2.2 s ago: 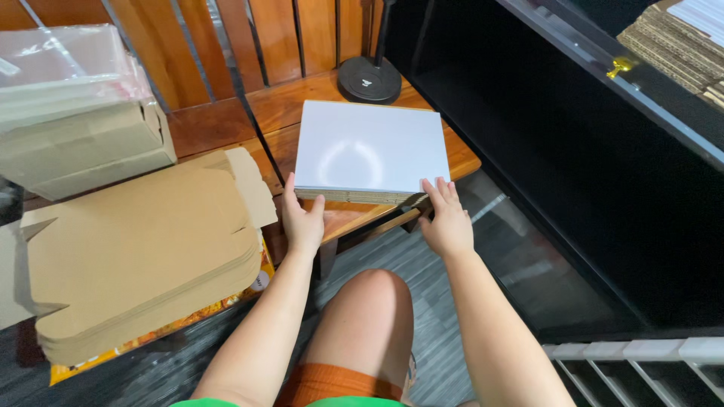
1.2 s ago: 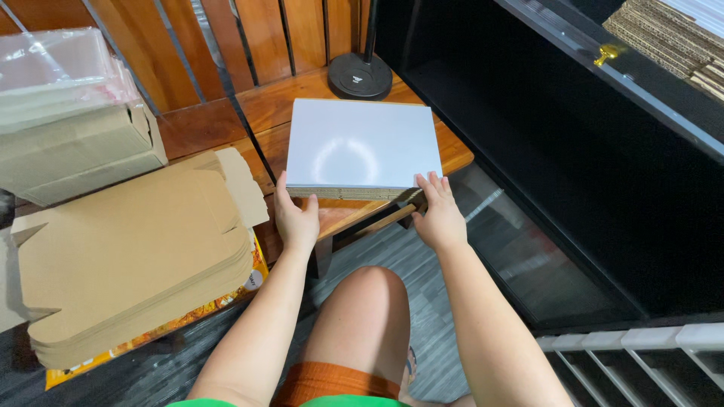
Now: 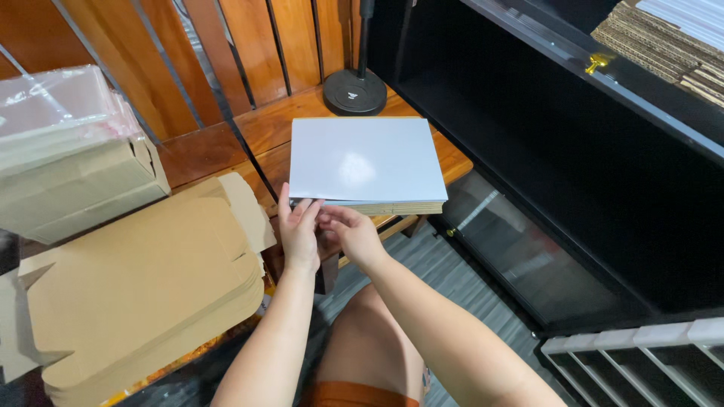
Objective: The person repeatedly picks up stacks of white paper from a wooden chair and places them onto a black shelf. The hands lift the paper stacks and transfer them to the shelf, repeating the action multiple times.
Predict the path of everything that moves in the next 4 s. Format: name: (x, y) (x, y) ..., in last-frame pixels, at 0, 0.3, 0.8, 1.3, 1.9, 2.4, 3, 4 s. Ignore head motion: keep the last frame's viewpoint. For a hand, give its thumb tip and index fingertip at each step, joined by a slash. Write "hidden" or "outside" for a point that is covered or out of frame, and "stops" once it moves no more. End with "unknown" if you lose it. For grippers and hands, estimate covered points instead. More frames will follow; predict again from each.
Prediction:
glossy white paper sheet: (365, 158) (365, 158) (364, 157) (363, 158) (365, 158) (364, 172) (366, 186) (368, 185)
left hand: (319, 201)/(284, 183) (317, 202)/(285, 182) (308, 202)/(285, 191) (308, 192)/(308, 206) (309, 197)/(309, 207) (313, 214)/(305, 214) (306, 224)/(295, 225) (307, 216)/(290, 201)
right hand: (332, 222)/(323, 206) (334, 216)/(335, 199) (395, 203)/(396, 199) (435, 187)/(435, 195) (438, 188)/(440, 200) (441, 202)/(445, 214) (445, 221)/(448, 227) (443, 212)/(446, 199)

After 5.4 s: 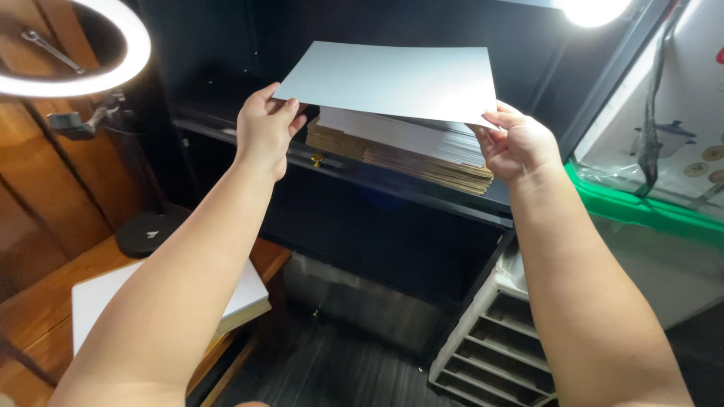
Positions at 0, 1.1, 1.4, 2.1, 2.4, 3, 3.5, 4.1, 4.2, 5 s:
glossy white paper sheet: (394, 81) (424, 90) (420, 99) (417, 102) (415, 106) (415, 106) (415, 106) hidden hidden hidden
left hand: (293, 101)/(277, 85) (329, 97)/(327, 92) (330, 99)/(329, 94) (327, 99)/(327, 92) (314, 107)/(310, 100) (169, 320)/(162, 308) (113, 371)/(53, 379) (126, 371)/(61, 382) (126, 371)/(62, 383) (121, 369)/(66, 378)
right hand: (485, 110)/(486, 99) (501, 101)/(503, 97) (496, 102)/(501, 101) (489, 128)/(493, 131) (502, 120)/(502, 115) (371, 220)/(370, 214) (264, 307)/(260, 292) (240, 346)/(227, 302) stops

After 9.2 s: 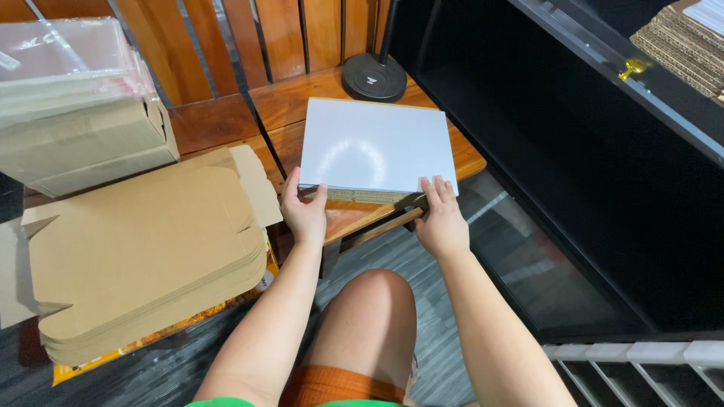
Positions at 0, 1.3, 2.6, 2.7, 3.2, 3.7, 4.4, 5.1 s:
glossy white paper sheet: (378, 145) (377, 144) (378, 141) (378, 140) (377, 142) (378, 144) (390, 171) (399, 182)
left hand: (323, 185)/(296, 169) (334, 188)/(299, 168) (338, 174)/(310, 166) (338, 174)/(310, 165) (309, 161)/(305, 162) (307, 160)/(310, 168) (321, 193)/(318, 203) (332, 199)/(312, 187)
right hand: (416, 223)/(424, 180) (416, 224)/(424, 180) (360, 183)/(357, 179) (375, 181)/(371, 180) (455, 179)/(452, 185) (454, 176)/(453, 178) (471, 205)/(472, 207) (468, 216)/(468, 213)

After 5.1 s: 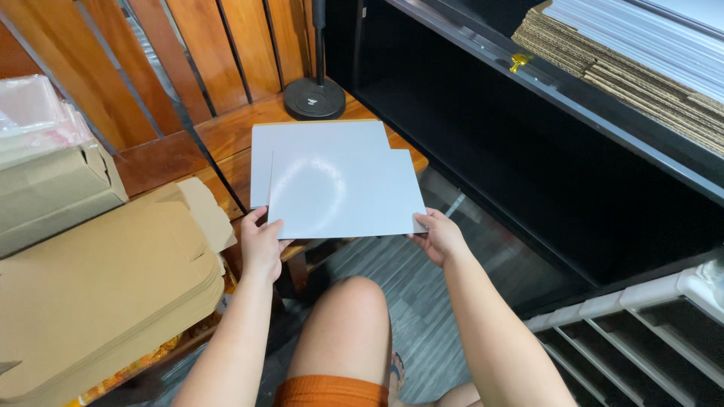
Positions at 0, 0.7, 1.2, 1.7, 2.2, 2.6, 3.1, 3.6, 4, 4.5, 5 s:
glossy white paper sheet: (345, 192) (346, 192) (352, 174) (449, 72) outside outside outside outside outside outside outside
left hand: (281, 217)/(262, 209) (283, 222)/(266, 203) (277, 197)/(264, 180) (342, 117)/(310, 69) outside outside outside outside outside outside outside
right hand: (414, 214)/(415, 212) (417, 214)/(417, 204) (424, 202)/(429, 187) (557, 127)/(562, 101) outside outside outside outside outside outside outside

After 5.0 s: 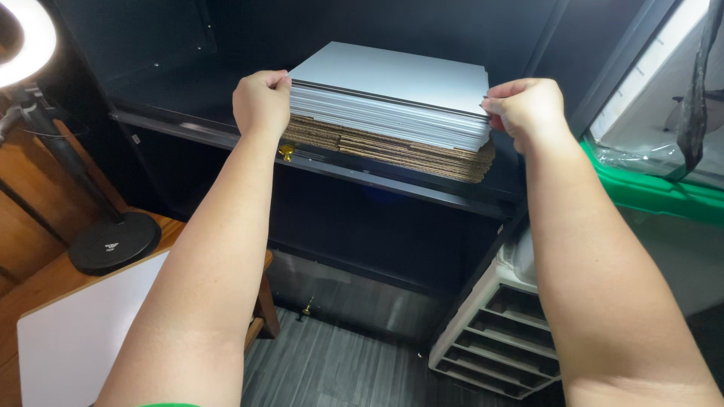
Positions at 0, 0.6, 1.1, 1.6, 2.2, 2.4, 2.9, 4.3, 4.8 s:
glossy white paper sheet: (397, 76) (395, 92) (395, 92) hidden hidden hidden hidden hidden hidden
glossy white paper sheet: (93, 331) (93, 331) (93, 331) (93, 331) (93, 331) (93, 331) (78, 352) (58, 357) (73, 348)
left hand: (286, 78)/(288, 74) (204, 241)/(189, 225) outside outside outside outside outside outside outside
right hand: (481, 101)/(487, 97) (377, 188)/(375, 180) (269, 296)/(266, 290) (203, 351)/(200, 320) (218, 349)/(206, 320) (219, 350)/(206, 320) (219, 350)/(206, 319) outside (153, 376)/(145, 368)

